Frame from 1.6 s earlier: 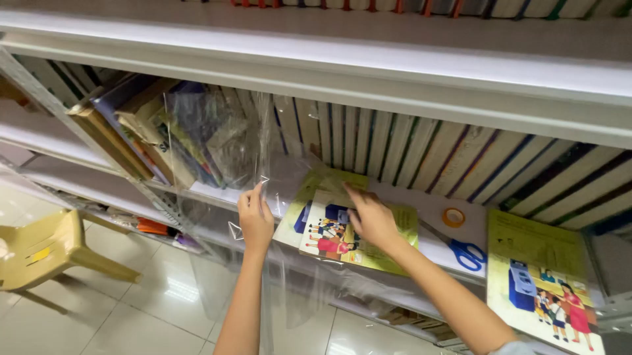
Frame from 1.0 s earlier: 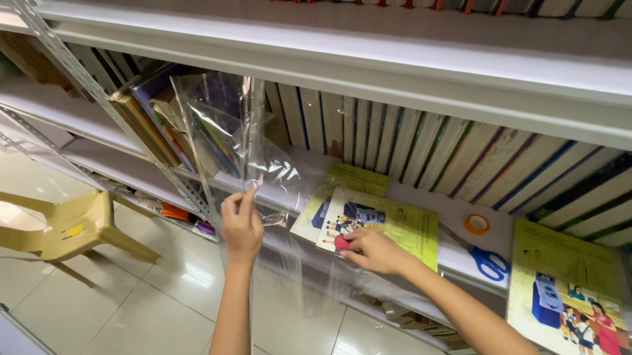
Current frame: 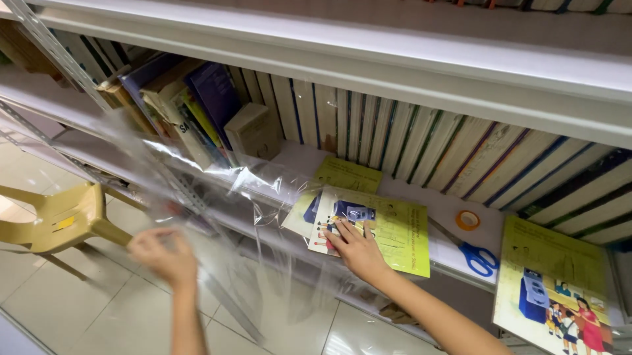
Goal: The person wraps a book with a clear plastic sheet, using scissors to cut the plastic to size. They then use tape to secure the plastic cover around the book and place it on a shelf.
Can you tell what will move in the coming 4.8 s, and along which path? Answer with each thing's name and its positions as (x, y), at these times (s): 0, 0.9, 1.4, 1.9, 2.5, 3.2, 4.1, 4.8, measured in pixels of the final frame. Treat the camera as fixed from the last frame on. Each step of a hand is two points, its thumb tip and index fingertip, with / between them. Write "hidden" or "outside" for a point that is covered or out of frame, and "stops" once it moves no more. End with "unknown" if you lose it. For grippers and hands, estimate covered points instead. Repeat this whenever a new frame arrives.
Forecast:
clear plastic sheet: (252, 217) (223, 238) (198, 251) (163, 248) (185, 272) (191, 256) (300, 236) (337, 252)
yellow-green illustrated book: (371, 231) (371, 231) (371, 231) (371, 231) (371, 231) (371, 231) (377, 212) (374, 215)
left hand: (174, 230)/(168, 233) (111, 325)/(104, 327) (81, 330)/(80, 320) (22, 351)/(21, 346) (16, 333)/(57, 317) (9, 298)/(3, 295) (322, 222)/(313, 199) (359, 240)/(344, 214)
right hand: (336, 250)/(326, 230) (317, 248)/(321, 214) (180, 275)/(171, 265) (124, 242)/(107, 239) (182, 305)/(169, 298) (277, 234)/(274, 230) (327, 224)/(332, 195) (406, 206)/(416, 191)

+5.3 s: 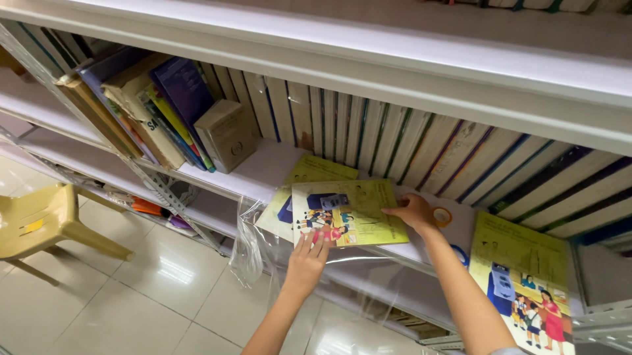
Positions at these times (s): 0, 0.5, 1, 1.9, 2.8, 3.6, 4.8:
left hand: (320, 254)/(324, 236) (309, 254)/(311, 248) (295, 255)/(296, 242) (298, 257)/(308, 240) (296, 255)/(303, 240) (291, 253)/(300, 238) (275, 247)/(271, 235)
right hand: (385, 211)/(401, 203) (391, 214)/(396, 213) (392, 225)/(385, 228) (377, 237)/(369, 239) (387, 260)/(387, 257) (393, 260)/(388, 264) (390, 250)/(385, 252)

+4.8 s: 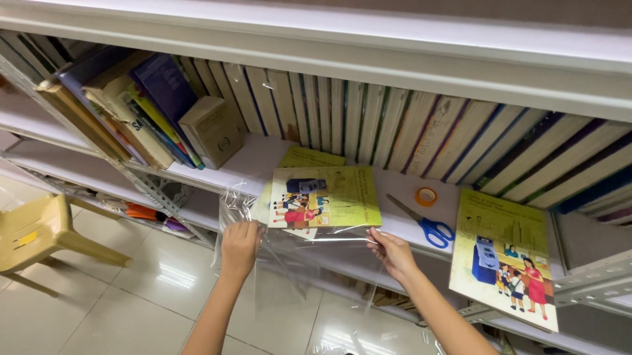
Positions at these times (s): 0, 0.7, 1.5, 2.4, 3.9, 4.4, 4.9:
clear plastic sheet: (296, 245) (291, 247) (299, 253) (303, 267) (331, 278) (321, 284) (323, 283)
yellow-green illustrated book: (324, 197) (322, 201) (327, 209) (321, 215) (338, 224) stops
blue-handled scissors: (424, 223) (424, 223) (424, 223) (424, 223) (449, 272) (436, 284) (425, 275)
left hand: (261, 233)/(256, 221) (211, 267)/(203, 243) (280, 242)/(286, 225) (302, 254)/(303, 236) (366, 283)/(363, 279) (370, 281)/(364, 282) (372, 281)/(365, 283)
right hand: (374, 231)/(369, 233) (376, 232)/(370, 233) (371, 258)/(366, 260) (372, 278)/(366, 275) (476, 283)/(482, 285) (453, 292)/(477, 300) (443, 285)/(460, 292)

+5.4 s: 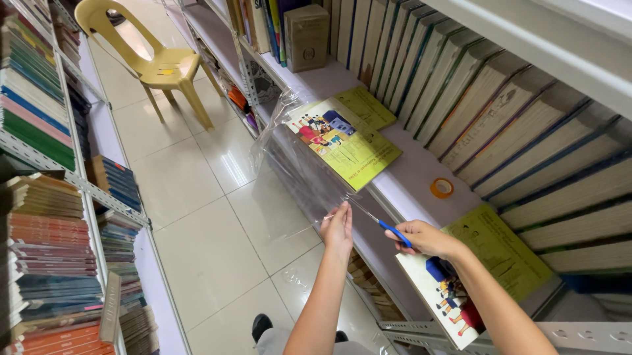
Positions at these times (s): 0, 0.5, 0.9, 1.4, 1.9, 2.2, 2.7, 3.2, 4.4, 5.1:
clear plastic sheet: (304, 182) (304, 181) (304, 184) (303, 182) (303, 182) (303, 183) (302, 182) (301, 174) (291, 170) (288, 165)
blue-handled scissors: (383, 225) (383, 222) (383, 223) (377, 218) (370, 212) (364, 206) (356, 194) (345, 184) (321, 166) (304, 151)
right hand: (389, 232)/(399, 248) (389, 230)/(398, 247) (389, 230)/(399, 248) (383, 225)/(392, 242) (374, 219)/(383, 235) (367, 212)/(377, 229) (358, 201)/(370, 216) (346, 190)/(361, 205) (318, 173)/(333, 187) (299, 156)/(319, 168)

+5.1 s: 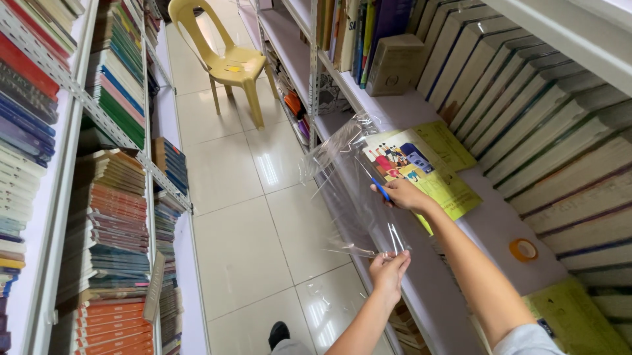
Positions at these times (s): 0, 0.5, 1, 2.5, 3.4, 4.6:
clear plastic sheet: (354, 192) (352, 194) (355, 195) (337, 120) (337, 115) (338, 114)
blue-handled scissors: (375, 182) (376, 185) (400, 239) (347, 178) (328, 171) (320, 160)
left hand: (405, 254)/(394, 254) (400, 256)/(391, 256) (384, 266)/(381, 263) (342, 129)/(343, 112) (343, 120)/(353, 117) (339, 125)/(348, 119)
right hand: (372, 188)/(388, 204) (373, 191)/(392, 206) (400, 252)/(421, 259) (339, 182)/(343, 200) (319, 170)/(311, 181) (311, 162)/(304, 169)

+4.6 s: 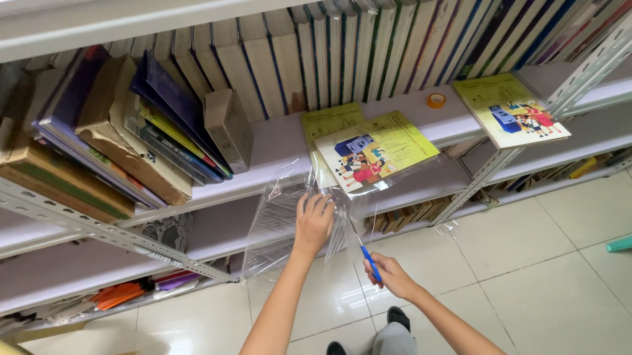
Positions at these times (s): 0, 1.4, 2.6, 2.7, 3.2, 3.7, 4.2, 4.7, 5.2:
blue-handled scissors: (363, 249) (356, 239) (336, 200) (334, 197) (332, 191) (333, 192) (332, 193) (327, 184) (320, 172)
left hand: (331, 217)/(332, 204) (331, 214)/(335, 204) (328, 215)/(331, 204) (328, 214)/(331, 207) (326, 217)/(329, 206) (329, 207)/(322, 207) (323, 203)/(314, 186) (326, 204)/(314, 185) (321, 204)/(313, 190)
right hand: (367, 261)/(371, 272) (357, 249)/(364, 265) (335, 209)/(344, 227) (334, 204)/(342, 222) (331, 197)/(336, 215) (333, 200)/(340, 218) (334, 200)/(339, 219) (329, 188)/(332, 208) (319, 175)/(329, 195)

